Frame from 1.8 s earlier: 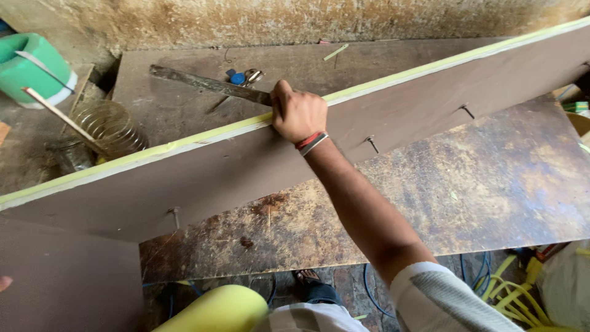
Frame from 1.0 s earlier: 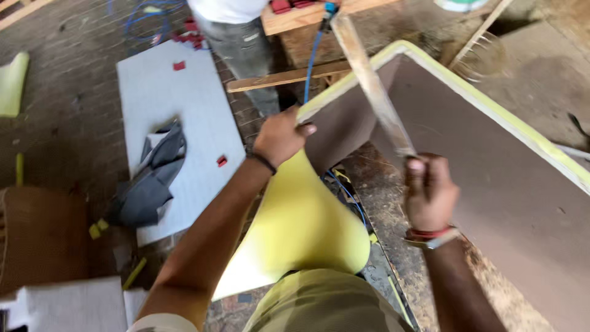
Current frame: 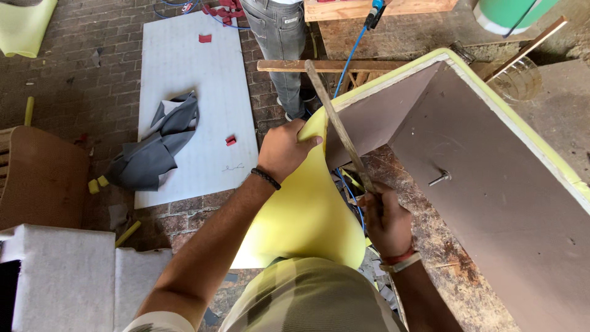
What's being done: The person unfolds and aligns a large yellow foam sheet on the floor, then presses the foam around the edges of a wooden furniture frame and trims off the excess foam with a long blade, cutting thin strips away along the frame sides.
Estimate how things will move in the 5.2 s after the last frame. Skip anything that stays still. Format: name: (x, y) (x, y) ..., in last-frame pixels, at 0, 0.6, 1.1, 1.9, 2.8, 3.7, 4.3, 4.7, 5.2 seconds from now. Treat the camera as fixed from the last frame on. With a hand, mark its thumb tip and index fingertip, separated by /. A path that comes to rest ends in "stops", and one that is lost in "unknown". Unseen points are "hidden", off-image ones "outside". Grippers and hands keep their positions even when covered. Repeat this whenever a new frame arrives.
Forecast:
long metal blade: (339, 127) (347, 162) (346, 176) (336, 173) (337, 176) (356, 245) (418, 220) (432, 241) (571, 272)
foam-covered wooden furniture frame: (498, 175) (498, 175) (498, 175) (498, 175) (498, 175) (498, 175) (498, 175) (544, 259) (514, 286)
yellow foam sheet piece: (300, 212) (292, 209) (286, 207) (276, 204) (267, 201) (244, 201) (219, 202) stops
left hand: (320, 140)/(308, 135) (315, 139)/(310, 130) (305, 143)/(299, 135) (285, 148)/(281, 134) (258, 147)/(253, 139) (202, 148)/(187, 148) (271, 134)/(275, 110) (363, 142)/(370, 106) (299, 188)/(320, 149)
right hand: (371, 193)/(372, 186) (361, 215)/(366, 204) (364, 227)/(368, 218) (348, 202)/(349, 198) (335, 191)/(338, 193) (359, 256)/(357, 254) (393, 277)/(396, 269) (378, 282)/(383, 278) (447, 269)/(458, 257)

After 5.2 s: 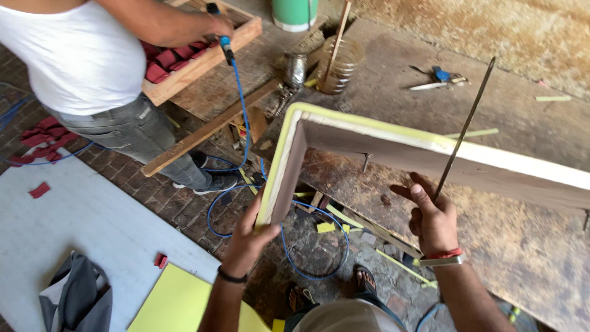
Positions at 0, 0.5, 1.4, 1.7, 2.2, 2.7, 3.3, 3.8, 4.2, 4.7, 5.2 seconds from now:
long metal blade: (465, 129) (487, 261) (403, 275) (368, 251) (337, 219) (349, 217) (322, 218) (314, 214) (309, 213) (318, 216) (313, 214)
foam-covered wooden furniture frame: (442, 164) (442, 242) (433, 266) (418, 267) (412, 285) (408, 296) outside (379, 325) outside (373, 328) (376, 325)
left hand: (281, 227)/(268, 186) (278, 266)/(275, 243) (276, 299)/(274, 291) (280, 310)/(273, 290) (291, 287)/(284, 259) (285, 220)/(292, 222) (298, 205)/(303, 207) (298, 220)/(300, 219) (297, 206)/(305, 208) stops
right hand: (416, 186)/(411, 174) (413, 285)/(398, 284) outside/(406, 331) (377, 302)/(375, 287) (343, 258)/(346, 252) (379, 235)/(370, 230) (343, 230)/(342, 234) (325, 219)/(326, 223) (320, 217)/(317, 219) (331, 218)/(326, 222) (333, 219)/(327, 224)

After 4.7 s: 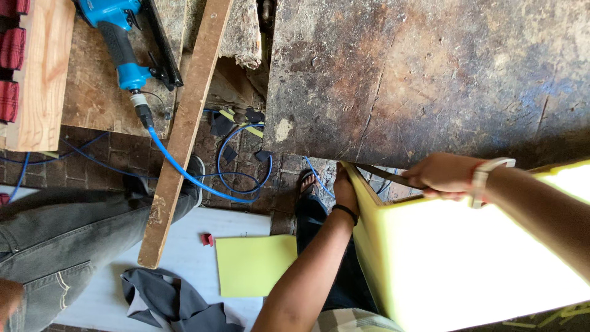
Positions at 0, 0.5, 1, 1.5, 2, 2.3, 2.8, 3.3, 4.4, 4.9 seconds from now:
long metal blade: (385, 175) (375, 173) (372, 174) (368, 174) (375, 178) (386, 176) (374, 180) (404, 166) (387, 163) (392, 158)
foam-covered wooden furniture frame: (479, 258) (481, 254) (477, 252) (476, 250) (472, 245) (473, 241) (478, 242) (489, 223) (505, 211) (518, 217)
left hand: (342, 162)/(346, 151) (340, 160)/(346, 151) (345, 179)/(359, 179) (341, 183)/(360, 184) (340, 188)/(358, 189) (344, 193)/(359, 189) (349, 196)/(364, 190) (353, 191)/(363, 185) (353, 191)/(341, 181) (352, 186)/(325, 174)
right hand: (411, 177)/(398, 178) (414, 176)/(399, 178) (424, 184)/(399, 178) (431, 174)/(406, 171) (443, 170)/(420, 168) (450, 171)/(425, 167) (455, 166)/(429, 163) (461, 151)/(435, 150) (447, 143)/(420, 147) (477, 137)/(452, 139)

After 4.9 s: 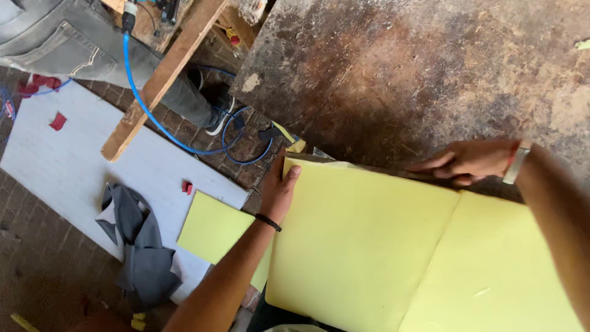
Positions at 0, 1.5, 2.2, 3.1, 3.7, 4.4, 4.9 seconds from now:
long metal blade: (355, 167) (453, 156) (395, 165) outside (581, 305) (559, 306) (440, 304)
foam-covered wooden furniture frame: (433, 258) (545, 272) stops
thin yellow foam strip: (300, 149) (360, 117) hidden hidden hidden hidden hidden
left hand: (298, 167)/(287, 153) (322, 118)/(322, 116) (209, 211)/(207, 215) (409, 266)/(407, 224) (402, 276)/(375, 250) (380, 300)/(375, 283) (328, 331)/outside
right hand: (437, 177)/(416, 172) (497, 235)/(473, 214) (397, 253)/(388, 236) outside outside outside outside

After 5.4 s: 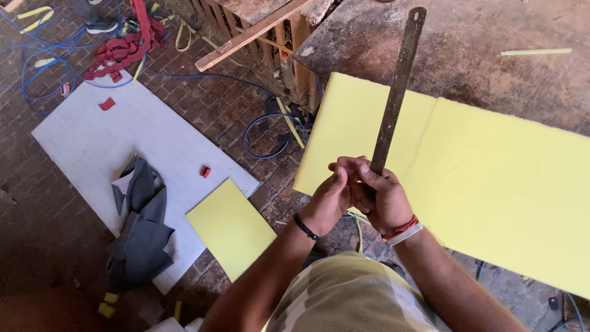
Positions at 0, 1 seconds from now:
long metal blade: (397, 94) (384, 40)
left hand: (339, 168)/(370, 166) (290, 157)/(300, 146)
right hand: (362, 164)/(342, 165) (393, 63)/(384, 69)

